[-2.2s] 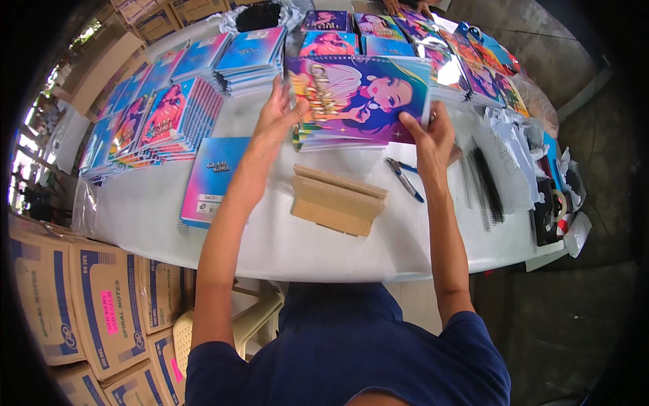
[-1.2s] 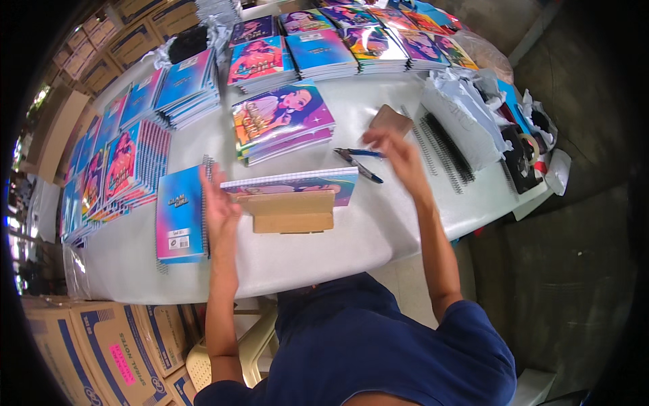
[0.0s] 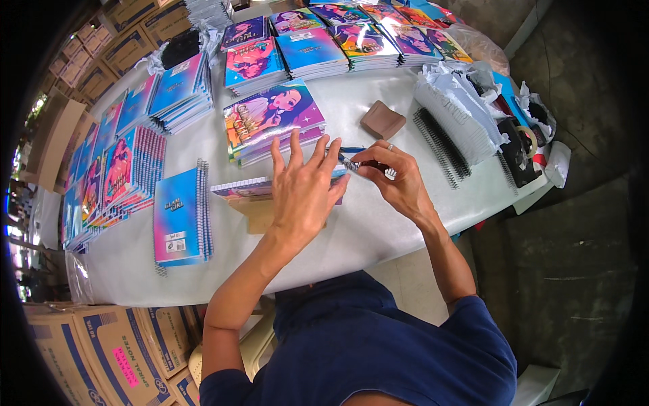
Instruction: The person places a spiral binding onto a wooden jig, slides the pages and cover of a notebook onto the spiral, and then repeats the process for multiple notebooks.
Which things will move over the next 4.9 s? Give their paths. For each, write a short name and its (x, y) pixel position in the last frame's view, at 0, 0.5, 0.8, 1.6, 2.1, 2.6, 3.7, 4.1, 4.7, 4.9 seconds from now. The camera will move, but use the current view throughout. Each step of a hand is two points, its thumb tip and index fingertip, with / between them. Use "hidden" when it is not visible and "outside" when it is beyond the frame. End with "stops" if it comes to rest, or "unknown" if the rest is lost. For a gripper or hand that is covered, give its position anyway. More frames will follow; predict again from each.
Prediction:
purple and blue Glam Girl notebook: (264, 190) (264, 189) (263, 194) (280, 186) (277, 187) (280, 187) (282, 189) (282, 188) (285, 184) (283, 183)
black spiral coil: (377, 167) (380, 172) (385, 186) (366, 176) (356, 170) (359, 175) (321, 180) (301, 179) (292, 171) (285, 172)
brown rubbing pad: (383, 120) (383, 120) (383, 120) (335, 160) (322, 155) (314, 166) (277, 171) (261, 165) (257, 155) (244, 158)
left hand: (344, 176)/(338, 138) (343, 184)/(340, 144) (342, 202)/(343, 160) (328, 191)/(315, 122) (310, 189)/(295, 124) (305, 192)/(287, 129) (269, 193)/(243, 132) (251, 189)/(203, 151) (239, 187)/(198, 158) (235, 187)/(197, 159)
right hand: (361, 170)/(357, 161) (360, 175)/(356, 164) (360, 168)/(361, 165) (357, 162)/(336, 157) (351, 151)/(327, 147) (330, 164)/(317, 160) (295, 163)/(287, 162) (276, 165)/(274, 165) (262, 161)/(266, 164) (259, 147)/(256, 160)

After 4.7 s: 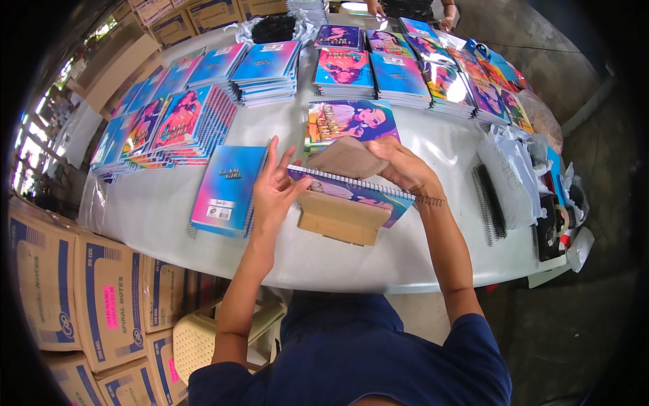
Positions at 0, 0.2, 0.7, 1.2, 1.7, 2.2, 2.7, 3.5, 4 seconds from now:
purple and blue Glam Girl notebook: (351, 194) (349, 192) (351, 191) (335, 168) (333, 166) (289, 135) (274, 150) (226, 186) (230, 183)
black spiral coil: (365, 185) (361, 183) (360, 180) (362, 187) (367, 178) (294, 132) (247, 131) (255, 189) (256, 187)
blue-handled pliers: (418, 200) (418, 200) (418, 200) (414, 184) (376, 225) (416, 173) (414, 182) (414, 182) (413, 175)
brown rubbing pad: (347, 159) (340, 157) (418, 157) (454, 184) stops
left hand: (309, 181)/(275, 140) (306, 180)/(273, 140) (310, 162)/(319, 147) (349, 209)/(349, 165) (331, 206)/(351, 169) (276, 166)/(263, 124) (192, 168)/(209, 115) (234, 210)/(237, 183) (326, 165)/(338, 137)
right hand: (344, 166)/(340, 170) (350, 153)/(336, 163) (415, 165)/(414, 156) (409, 197)/(411, 178) (367, 237)/(367, 210) (416, 181)/(413, 170) (329, 171)/(335, 136) (349, 225)/(343, 219) (417, 166)/(410, 172)

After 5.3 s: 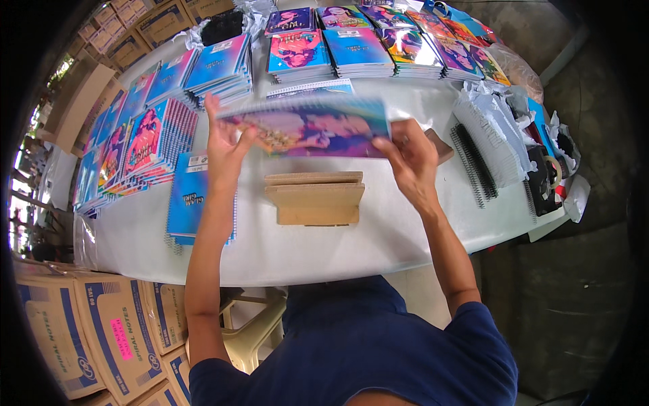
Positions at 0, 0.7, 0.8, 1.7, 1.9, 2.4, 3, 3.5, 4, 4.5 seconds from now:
purple and blue Glam Girl notebook: (306, 129) (323, 174) (322, 178) (327, 177) (327, 177) (308, 180) (302, 183) (311, 181) (316, 177) (319, 177)
black spiral coil: hidden hidden hidden (473, 164) (474, 163) (426, 170) (423, 198) (414, 184) (407, 173) (399, 172)
brown rubbing pad: (439, 147) (439, 147) (439, 147) (439, 147) (439, 147) (439, 147) (439, 147) (435, 125) (389, 148) (387, 144)
left hand: (255, 126)/(224, 93) (283, 190)/(270, 162) (286, 197)/(270, 164) (248, 178)/(198, 148) (315, 178)/(271, 121) (376, 180)/(382, 146) (381, 191)/(382, 154) (375, 186)/(389, 129) (358, 185)/(351, 115) (339, 182)/(332, 116)
right hand: (374, 141)/(381, 135) (354, 205)/(366, 169) (356, 213)/(362, 173) (455, 139)/(456, 139) (453, 135)/(453, 131) (394, 173)/(390, 159) (405, 171)/(404, 166) (439, 141)/(429, 131) (407, 147)/(384, 151) (403, 140)/(375, 147)

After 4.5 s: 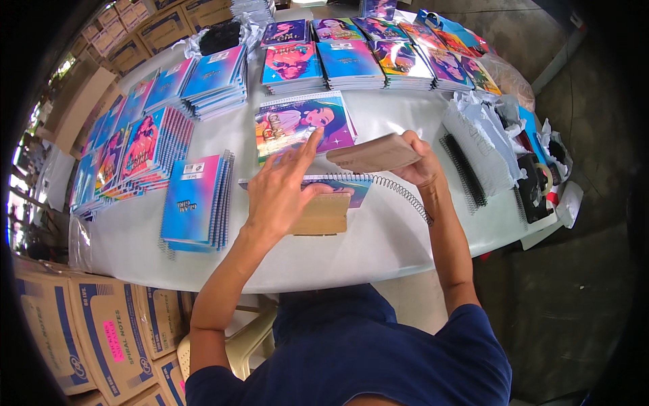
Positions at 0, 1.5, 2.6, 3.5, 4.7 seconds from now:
purple and blue Glam Girl notebook: (307, 187) (308, 188) (281, 170) (259, 156) (192, 199)
purple and blue Glam Girl notebook: (302, 125) (302, 125) (302, 125) (302, 125) (313, 137)
black spiral coil: (383, 182) (317, 179) (318, 181) (262, 150) hidden
blue-handled pliers: hidden hidden (375, 156) (341, 192) hidden
brown rubbing pad: (372, 154) (289, 160) (436, 156) stops
left hand: (326, 192)/(319, 128) (272, 187)/(225, 142) (303, 205)/(310, 166) (250, 181)/(242, 144) (264, 146)/(262, 137)
right hand: (388, 151)/(361, 158) (306, 149)/(294, 154) (379, 166)/(378, 147) (349, 194)/(340, 186) (370, 149)/(379, 145)

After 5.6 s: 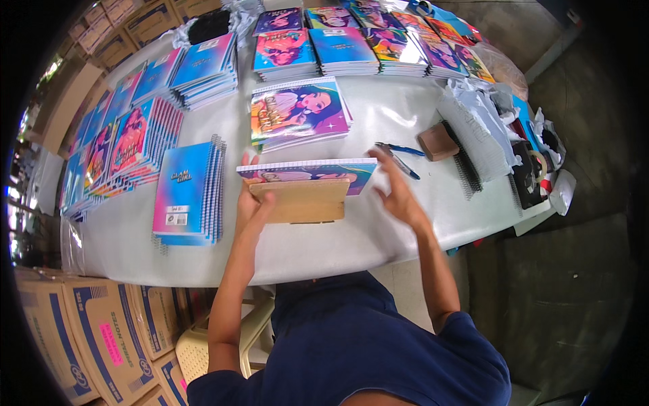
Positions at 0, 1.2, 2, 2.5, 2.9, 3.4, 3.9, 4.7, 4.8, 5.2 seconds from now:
purple and blue Glam Girl notebook: (307, 175) (324, 173) (307, 176) (289, 181) (312, 180) (309, 174) (306, 175) stops
black spiral coil: hidden (422, 155) (421, 177) (397, 170) (408, 177) (387, 178) (380, 175) (353, 162) (346, 166) (322, 163)
brown rubbing pad: (438, 142) (438, 142) (438, 142) (408, 138) (383, 158) (369, 151) (348, 154) (317, 145) (316, 145) (302, 138)
left hand: (271, 191)/(248, 153) (355, 175)/(349, 119) (371, 180)/(379, 143) (359, 194)/(373, 144) (343, 177)/(348, 113) (337, 182)/(330, 109) (326, 181)/(316, 109) (296, 178)/(280, 111) (288, 178)/(272, 110) (268, 177)/(220, 123)
right hand: (374, 189)/(374, 152) (401, 154)/(397, 142) (381, 172)/(384, 163) (403, 154)/(402, 143) (387, 155)/(366, 151) (383, 147)/(364, 150) (369, 146)/(352, 150) (332, 135)/(323, 143) (330, 134)/(318, 146) (314, 135)/(306, 147)

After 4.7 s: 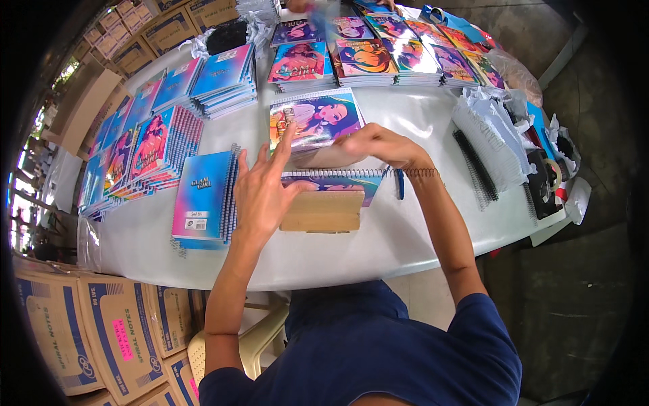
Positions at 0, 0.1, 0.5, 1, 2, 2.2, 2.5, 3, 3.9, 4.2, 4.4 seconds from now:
purple and blue Glam Girl notebook: (316, 184) (318, 186) (316, 185) (319, 186) (295, 163) (293, 163) (293, 164) (288, 163) (190, 148) (228, 164) (206, 163)
black spiral coil: (365, 173) (358, 177) (335, 174) (323, 177) (329, 170) (331, 169) (329, 167) (322, 162) (187, 147) (205, 145) (200, 151)
blue-handled pliers: (398, 181) (398, 181) hidden hidden (383, 182) (380, 179) (359, 210) (337, 204) (396, 160) (390, 171) (390, 171)
brown rubbing pad: (330, 156) (328, 157) (315, 150) (292, 163) (441, 150) stops
left hand: (310, 189)/(293, 124) (302, 188)/(286, 123) (283, 187)/(236, 134) (277, 180)/(234, 140) (319, 201)/(319, 166) (319, 196)/(326, 162) (314, 195)/(319, 159) (299, 196)/(304, 153) (175, 186)/(158, 157) (155, 207)/(159, 155) (158, 161)/(155, 143)
right hand: (344, 147)/(336, 154) (342, 146)/(331, 157) (326, 147)/(320, 159) (301, 154)/(303, 160) (387, 190)/(391, 174) (387, 197)/(389, 182) (351, 227)/(344, 198) (342, 224)/(327, 196) (399, 164)/(398, 142) (278, 164)/(276, 121) (235, 170)/(223, 152)

